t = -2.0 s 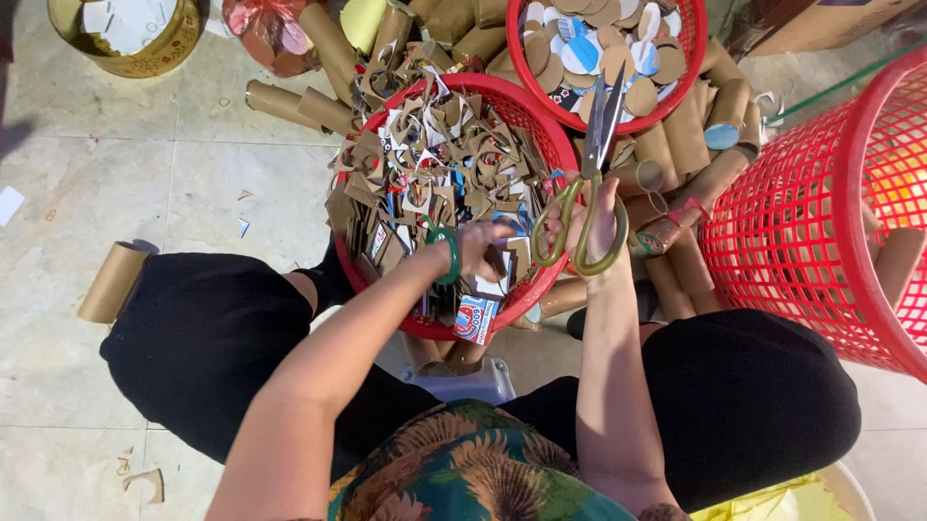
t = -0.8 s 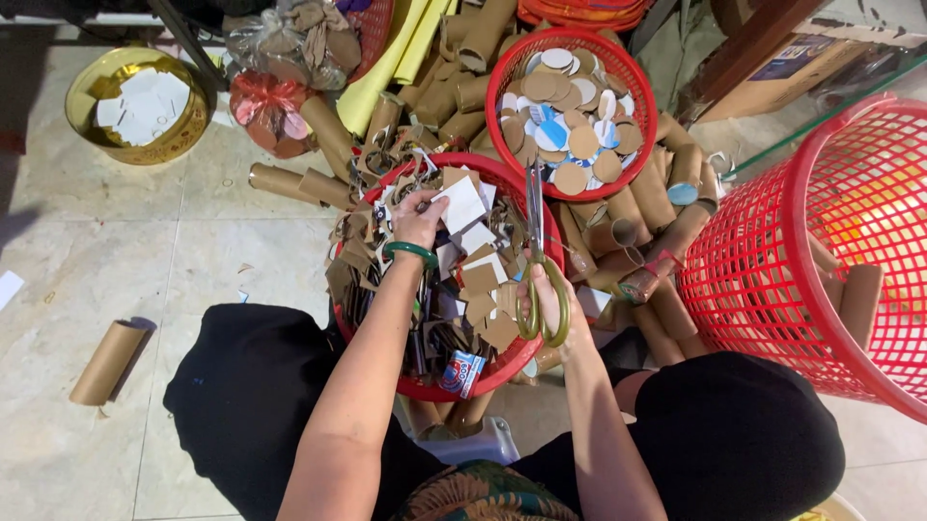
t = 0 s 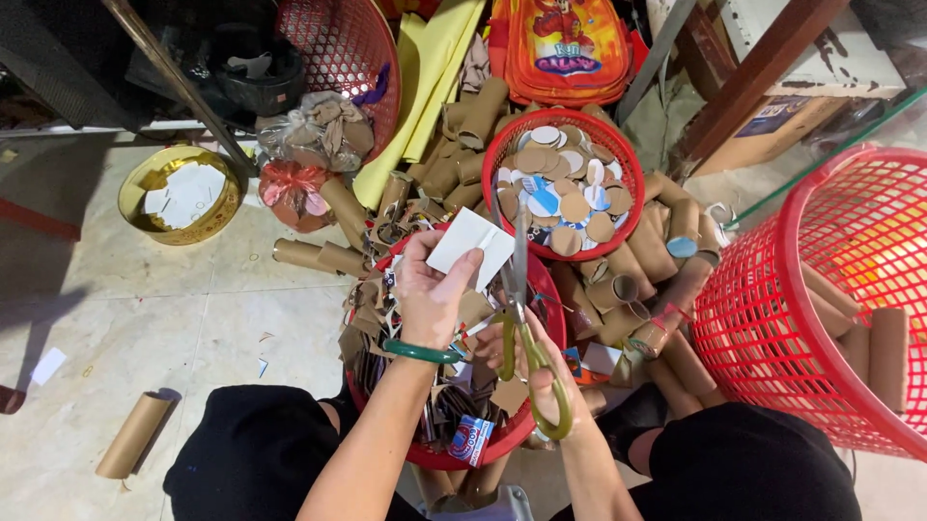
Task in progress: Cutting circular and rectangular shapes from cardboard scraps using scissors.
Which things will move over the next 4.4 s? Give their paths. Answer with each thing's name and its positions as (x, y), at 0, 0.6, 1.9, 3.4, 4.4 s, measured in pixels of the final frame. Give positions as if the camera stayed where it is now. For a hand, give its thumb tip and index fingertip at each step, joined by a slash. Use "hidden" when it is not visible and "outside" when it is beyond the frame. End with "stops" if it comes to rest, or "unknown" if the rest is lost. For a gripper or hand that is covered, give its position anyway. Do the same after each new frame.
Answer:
olive-handled scissors: (519, 311) (512, 317) (506, 326) (497, 329) (494, 322)
white cardboard piece: (472, 249) (468, 258) (457, 286) (441, 282) (455, 274)
left hand: (474, 253)/(453, 239) (465, 262)/(448, 243) (468, 283)/(456, 270) (452, 285)/(444, 269) (467, 277)/(466, 263)
right hand: (547, 380)/(510, 301) (530, 401)/(504, 308) (548, 397)/(500, 323) (531, 392)/(497, 326) (517, 394)/(493, 315)

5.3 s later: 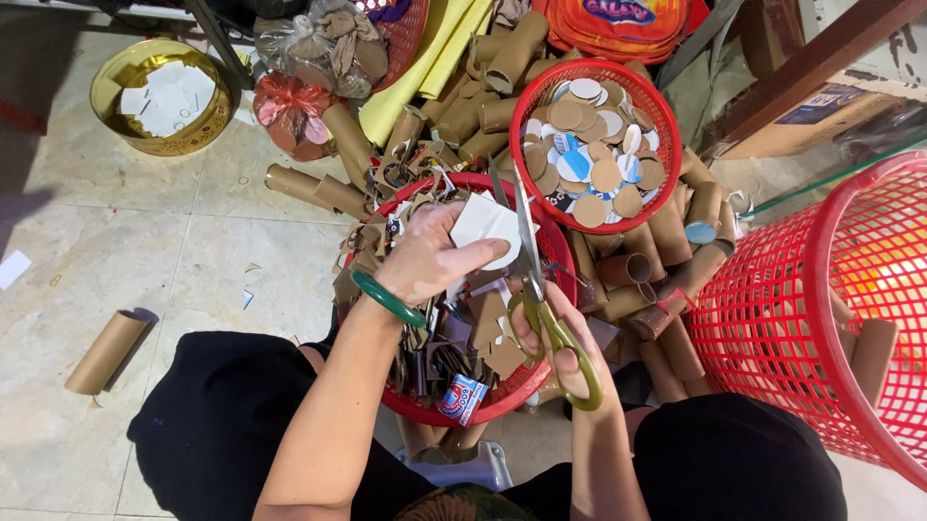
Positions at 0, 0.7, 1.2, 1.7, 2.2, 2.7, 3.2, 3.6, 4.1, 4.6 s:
olive-handled scissors: (533, 287) (533, 290) (546, 275) (542, 273) (530, 275) (535, 279) (532, 287) (534, 277) (574, 262) (597, 264)
white cardboard piece: (487, 232) (485, 231) (512, 223) (509, 226) (484, 214) (493, 227) (472, 222) (478, 172) (576, 152) (589, 178)
brown cardboard piece: hidden hidden hidden hidden hidden hidden hidden hidden (482, 240) (487, 205)
left hand: (498, 249)/(501, 234) (488, 250)/(498, 223) (507, 227)/(513, 211) (505, 222)/(509, 213) (483, 208)/(487, 198) (496, 224)/(492, 222) (479, 212)/(479, 204) (463, 171)/(459, 165) (483, 242)/(458, 209) (475, 201)/(470, 198)
right hand: (579, 366)/(512, 282) (574, 366)/(512, 284) (584, 361)/(527, 273) (575, 354)/(525, 271) (564, 350)/(514, 280) (575, 352)/(517, 279) (558, 344)/(519, 284) (549, 323)/(532, 276) (570, 271)/(559, 258) (616, 264)/(572, 256)

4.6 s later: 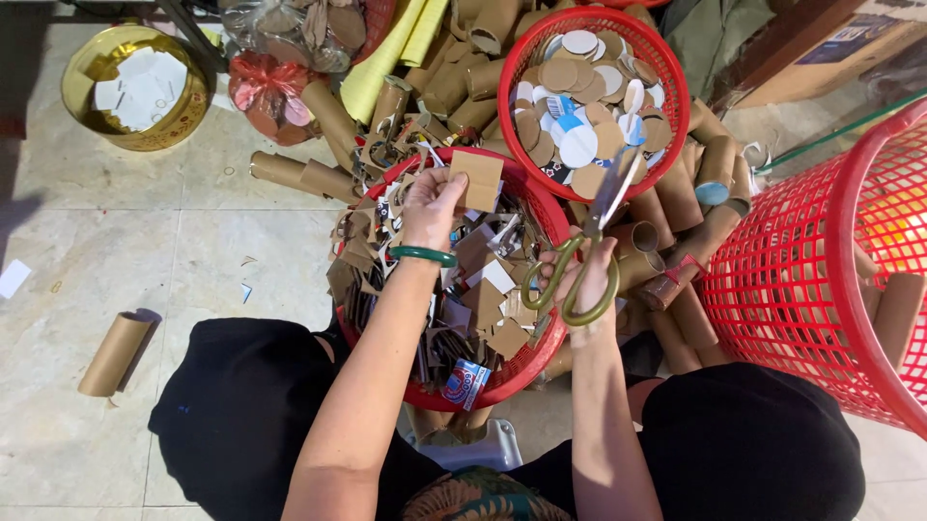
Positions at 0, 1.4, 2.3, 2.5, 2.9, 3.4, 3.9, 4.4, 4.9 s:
olive-handled scissors: (592, 236) (531, 251) (531, 255) (533, 260) (526, 247) (530, 260) (533, 260) (514, 255) (521, 257)
brown cardboard piece: (475, 181) (489, 199) (483, 198) (476, 189) (482, 196) (470, 192) (475, 199) (460, 181) (472, 190)
left hand: (462, 177)/(457, 175) (497, 211)/(492, 175) (486, 206)/(479, 172) (470, 196)/(458, 154) (478, 202)/(469, 164) (468, 194)/(461, 162) (473, 195)/(463, 170) (471, 187)/(461, 163) (485, 198)/(481, 171)
right hand: (611, 235)/(567, 229) (562, 333)/(526, 240) (565, 320)/(514, 250) (566, 328)/(516, 253) (559, 327)/(515, 245) (559, 324)/(516, 253) (569, 325)/(516, 255) (535, 315)/(504, 250) (553, 318)/(507, 254)

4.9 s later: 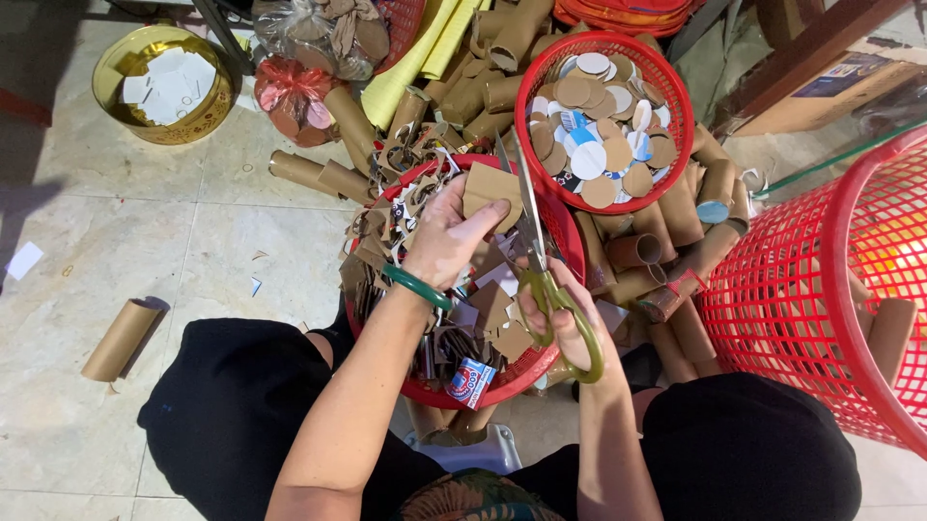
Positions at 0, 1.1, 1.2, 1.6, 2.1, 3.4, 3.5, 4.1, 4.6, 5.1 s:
olive-handled scissors: (537, 262) (534, 259) (532, 258) (531, 267) (525, 268) (572, 254) (585, 247) (603, 237) (576, 242) (559, 263)
brown cardboard piece: (491, 197) (494, 210) (492, 208) (479, 209) (475, 220) (526, 133) (557, 127) (632, 154) stops
ribbed brown cardboard piece: hidden hidden hidden hidden hidden (506, 197) (506, 197) (505, 198) (505, 175) (527, 176)
left hand: (504, 205)/(500, 180) (497, 216)/(500, 198) (494, 212)/(497, 195) (481, 204)/(487, 190) (481, 218)/(479, 202) (476, 168)/(482, 159) (484, 177)/(487, 168) (491, 213)/(493, 194) (496, 177)/(486, 173) (525, 183)/(511, 168)
right hand: (568, 320)/(522, 261) (572, 328)/(517, 254) (571, 326)/(515, 258) (568, 331)/(516, 264) (568, 326)/(510, 265) (575, 294)/(551, 260) (585, 274)/(565, 251) (622, 247)/(581, 237) (577, 263)/(564, 240) (571, 322)/(560, 250)

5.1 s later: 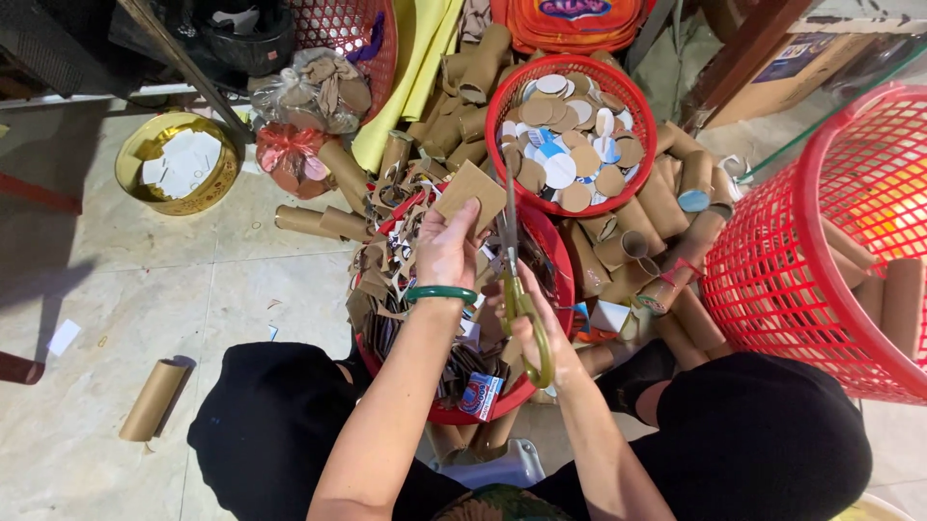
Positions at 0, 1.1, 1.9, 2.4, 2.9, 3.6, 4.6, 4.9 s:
olive-handled scissors: (510, 272) (518, 269) (504, 274) (482, 281) (487, 283) (485, 274) (493, 274) (499, 278)
ribbed brown cardboard piece: (471, 198) (480, 217) (459, 230) (443, 250) (426, 219) (442, 229) (447, 226) (449, 235)
left hand: (471, 204)/(458, 194) (482, 224)/(472, 205) (467, 229)/(454, 207) (453, 255)/(448, 238) (430, 217)/(423, 202) (448, 227)/(446, 213) (453, 226)/(444, 211) (455, 232)/(450, 211)
right hand: (522, 323)/(515, 260) (544, 329)/(514, 260) (522, 311)/(497, 271) (519, 338)/(482, 281) (513, 330)/(479, 286) (521, 332)/(486, 275) (524, 323)/(483, 281) (533, 327)/(489, 278)

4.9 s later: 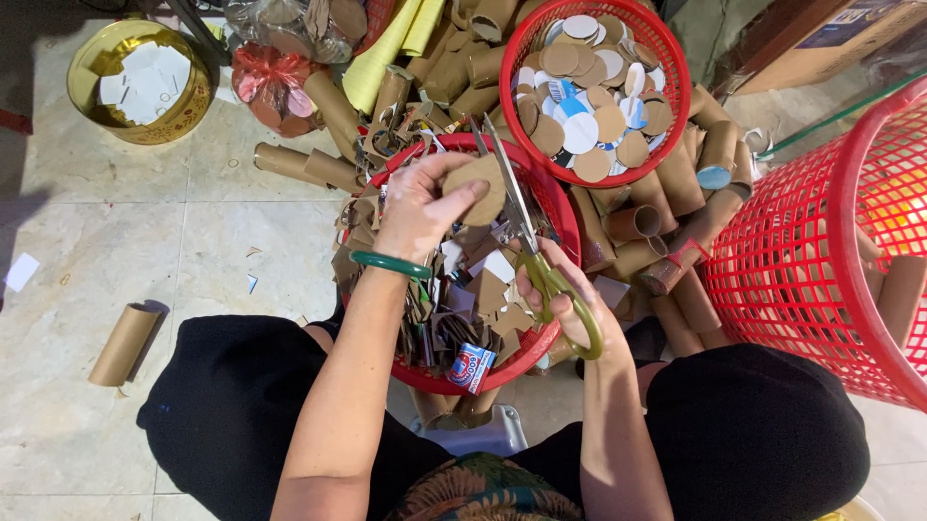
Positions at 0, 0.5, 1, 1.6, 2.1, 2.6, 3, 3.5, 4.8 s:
olive-handled scissors: (529, 245) (530, 244) (535, 234) (534, 245) (534, 252) (590, 217) (577, 218) (523, 236) (524, 240)
ribbed brown cardboard piece: (475, 191) (479, 191) (491, 176) (471, 182) (459, 147) (576, 123) stops
light tan cardboard square: hidden hidden hidden hidden hidden hidden (490, 193) (482, 171) (476, 177)
left hand: (481, 188)/(477, 164) (489, 187)/(477, 167) (492, 184)/(488, 153) (471, 187)/(469, 156) (446, 163)/(441, 154) (477, 253)/(466, 238) (469, 198)/(465, 199) (451, 172)/(446, 152) (477, 189)/(463, 146)
right hand: (568, 304)/(514, 243) (565, 300)/(512, 245) (567, 295)/(522, 231) (563, 297)/(522, 251) (548, 292)/(529, 251) (599, 221)/(572, 221) (596, 229)/(559, 221) (556, 297)/(516, 230) (550, 296)/(509, 240)

